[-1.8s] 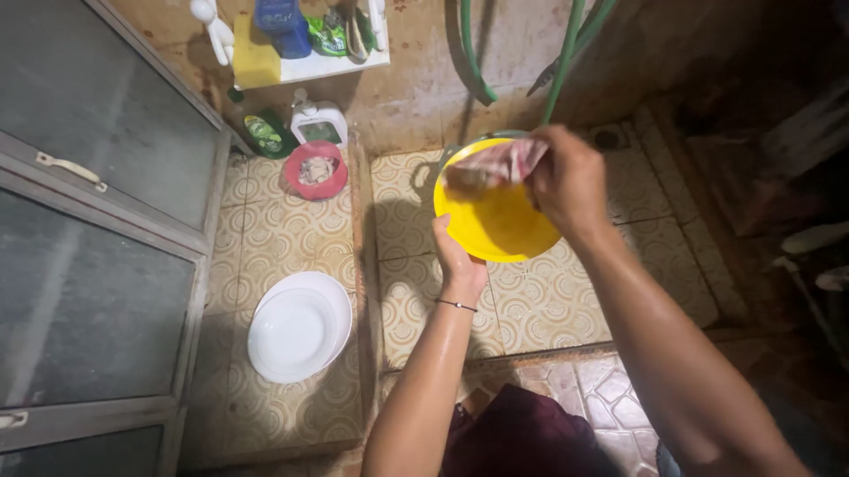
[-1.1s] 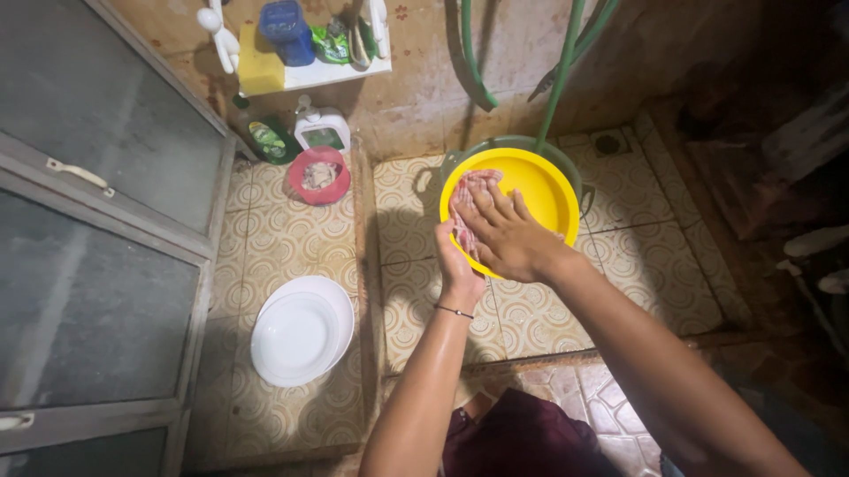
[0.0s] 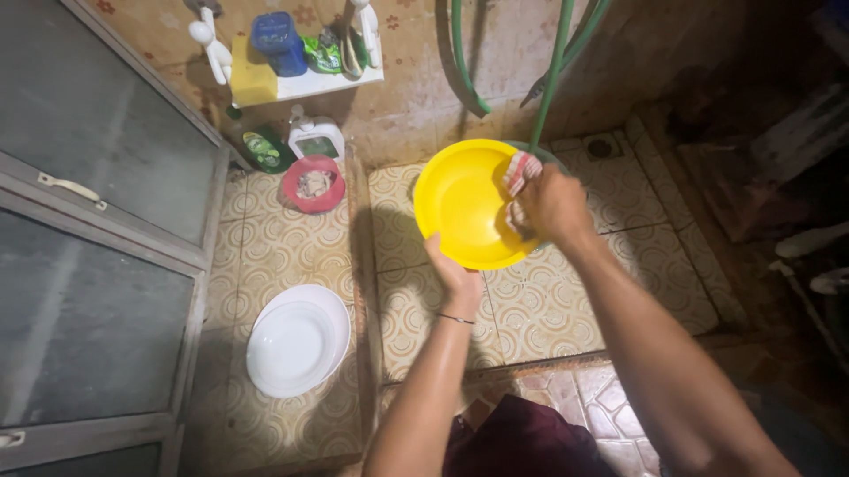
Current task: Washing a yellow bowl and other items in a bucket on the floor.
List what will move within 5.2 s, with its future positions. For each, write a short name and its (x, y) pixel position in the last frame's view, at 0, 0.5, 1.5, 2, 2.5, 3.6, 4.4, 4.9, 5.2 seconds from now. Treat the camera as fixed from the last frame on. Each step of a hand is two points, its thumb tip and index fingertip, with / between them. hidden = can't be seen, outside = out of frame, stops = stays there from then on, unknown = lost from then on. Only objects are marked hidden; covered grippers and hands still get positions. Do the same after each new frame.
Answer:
yellow plastic bowl: (479, 204) (513, 238) (506, 240) (475, 185) (507, 252) (494, 209) (497, 212) (472, 191) (494, 218)
red and white checked cloth: (521, 188) (509, 188) (519, 194) (521, 186) (517, 206) (534, 183) (536, 189) (518, 186) (532, 191)
left hand: (434, 232)/(448, 210) (450, 215)/(461, 191) (454, 204)/(471, 186) (425, 203)/(417, 177) (461, 216)/(477, 188) (439, 207)/(448, 199) (445, 204)/(456, 199) (424, 219)/(439, 202) (426, 195)/(447, 179)
right hand: (524, 184)/(540, 183) (512, 183)/(524, 168) (520, 185)/(535, 179) (530, 185)/(541, 197) (523, 199)/(539, 190) (538, 185)/(558, 178) (541, 192)/(559, 184) (523, 191)/(541, 193) (533, 196)/(553, 191)

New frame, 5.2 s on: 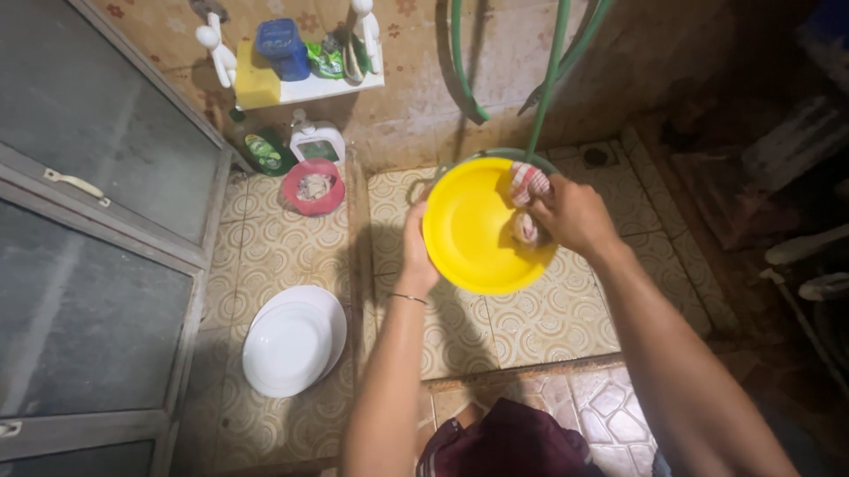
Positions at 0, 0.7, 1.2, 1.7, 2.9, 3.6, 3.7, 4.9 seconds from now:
yellow plastic bowl: (490, 225) (466, 193) (482, 211) (479, 199) (496, 196) (435, 188) (445, 193) (467, 206)
red and white checked cloth: (527, 199) (514, 192) (527, 190) (527, 194) (534, 171) (497, 226) (520, 194) (522, 227)
left hand: (423, 203)/(444, 187) (412, 211)/(419, 193) (430, 205)/(441, 195) (423, 209)/(442, 194) (445, 200)/(406, 198) (404, 208)/(418, 192) (409, 209)/(426, 192) (425, 213)/(442, 189)
right hand: (528, 204)/(548, 199) (516, 200)/(536, 197) (531, 195)/(548, 184) (531, 201)/(547, 193) (538, 185)/(550, 166) (513, 218)/(500, 197) (537, 200)/(522, 171) (522, 212)/(510, 223)

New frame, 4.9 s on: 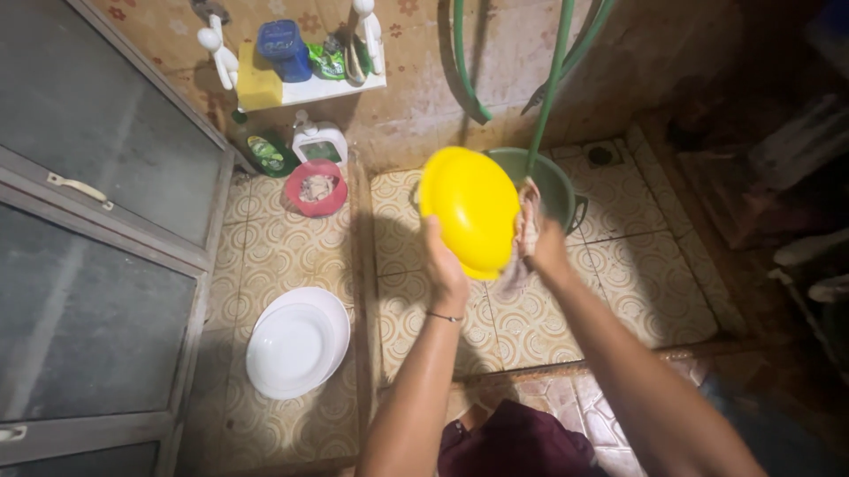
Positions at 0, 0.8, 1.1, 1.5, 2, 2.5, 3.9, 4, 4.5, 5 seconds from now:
yellow plastic bowl: (470, 212) (485, 215) (500, 230) (498, 260) (496, 242) (487, 239) (474, 221) (483, 220) (485, 228) (482, 231)
red and white checked cloth: (524, 232) (560, 200) (531, 182) (475, 219) (443, 227) (529, 206) (542, 202) (549, 192) (546, 189) (541, 187)
left hand: (427, 218)/(444, 194) (419, 204)/(447, 197) (444, 211)/(466, 201) (446, 225)/(470, 217) (445, 233)/(448, 206) (443, 235)/(465, 223) (422, 237)/(445, 213) (425, 231)/(449, 209) (427, 233)/(455, 212) (414, 227)/(449, 210)
right hand: (524, 217)/(512, 228) (549, 180)/(546, 185) (528, 176)/(529, 170) (488, 224)/(470, 197) (461, 230)/(454, 196) (539, 209)/(530, 218) (545, 204)/(542, 202) (553, 194)/(547, 194) (549, 193)/(545, 194) (545, 196)/(541, 194)

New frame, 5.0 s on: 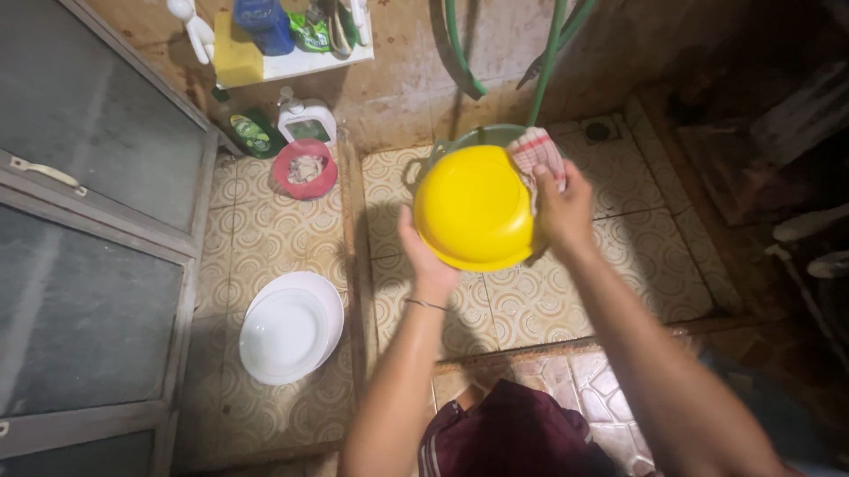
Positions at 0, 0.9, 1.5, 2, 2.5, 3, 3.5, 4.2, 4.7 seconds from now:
yellow plastic bowl: (475, 208) (479, 209) (500, 235) (465, 202) (475, 194) (488, 210) (501, 211) (487, 206) (483, 218)
red and white checked cloth: (536, 162) (450, 205) (508, 167) (525, 218) (447, 240) (479, 158) (450, 227) (518, 201) (476, 283)
left hand: (405, 206)/(441, 187) (418, 217)/(440, 199) (446, 224)/(471, 214) (408, 219)/(431, 196) (403, 202)/(447, 187) (441, 218)/(458, 193) (445, 222)/(461, 207) (453, 236)/(451, 216) (431, 236)/(442, 236)
right hand: (540, 171)/(537, 169) (459, 230)/(460, 190) (514, 168)/(518, 164) (536, 191)/(510, 196) (473, 252)/(468, 233) (494, 179)/(496, 148) (462, 245)/(457, 224) (516, 217)/(534, 195) (457, 261)/(449, 255)

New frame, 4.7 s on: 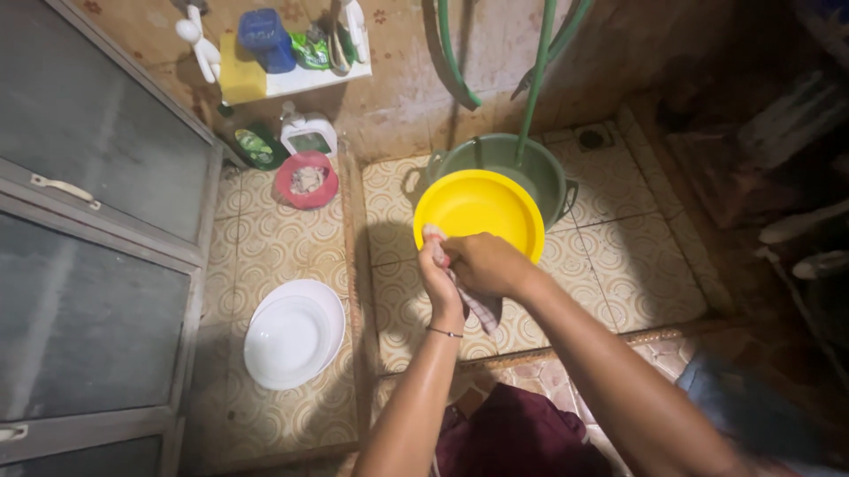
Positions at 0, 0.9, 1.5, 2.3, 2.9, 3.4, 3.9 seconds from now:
yellow plastic bowl: (479, 224) (507, 228) (509, 234) (501, 220) (536, 272) (501, 219) (519, 251)
red and white checked cloth: (471, 288) (443, 204) (475, 186) (533, 217) (479, 229) (533, 210) (537, 223)
left hand: (428, 242)/(439, 242) (453, 250)/(455, 226) (455, 253)/(455, 220) (455, 242)/(444, 216) (477, 246)/(488, 238) (451, 230)/(450, 197) (465, 229)/(486, 223)
right hand: (452, 266)/(445, 260) (455, 233)/(436, 201) (476, 196)/(477, 174) (543, 200)/(574, 192) (485, 251)/(473, 206) (540, 191)/(569, 198) (533, 202)/(552, 195)

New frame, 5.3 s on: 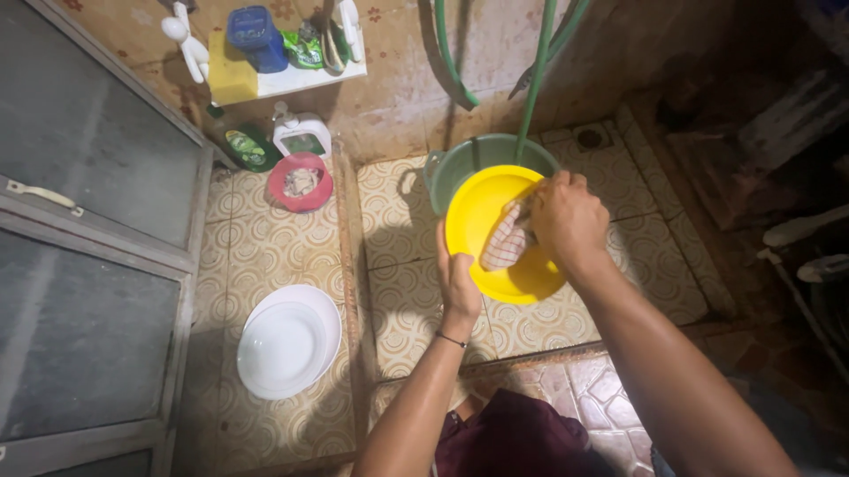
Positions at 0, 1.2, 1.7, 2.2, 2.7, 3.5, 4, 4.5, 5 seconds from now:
yellow plastic bowl: (508, 235) (474, 219) (467, 234) (495, 236) (480, 237) (462, 224) (486, 225) (466, 238) (489, 230)
red and white checked cloth: (508, 236) (464, 268) (479, 273) (456, 259) (477, 280) (473, 276) (444, 252) (477, 287) (451, 263)
left hand: (464, 253)/(449, 216) (420, 242)/(442, 235) (409, 230)/(426, 218) (434, 253)/(456, 238) (409, 228)/(442, 218) (398, 225)/(424, 215) (432, 245)/(448, 251) (402, 230)/(429, 223) (442, 263)/(455, 269)
right hand: (541, 189)/(558, 186) (487, 279)/(452, 256) (507, 283)/(488, 278) (454, 273)/(440, 239) (505, 294)/(454, 276) (485, 277)/(453, 273) (457, 285)/(441, 267) (493, 288)/(459, 287) (469, 292)/(450, 276)

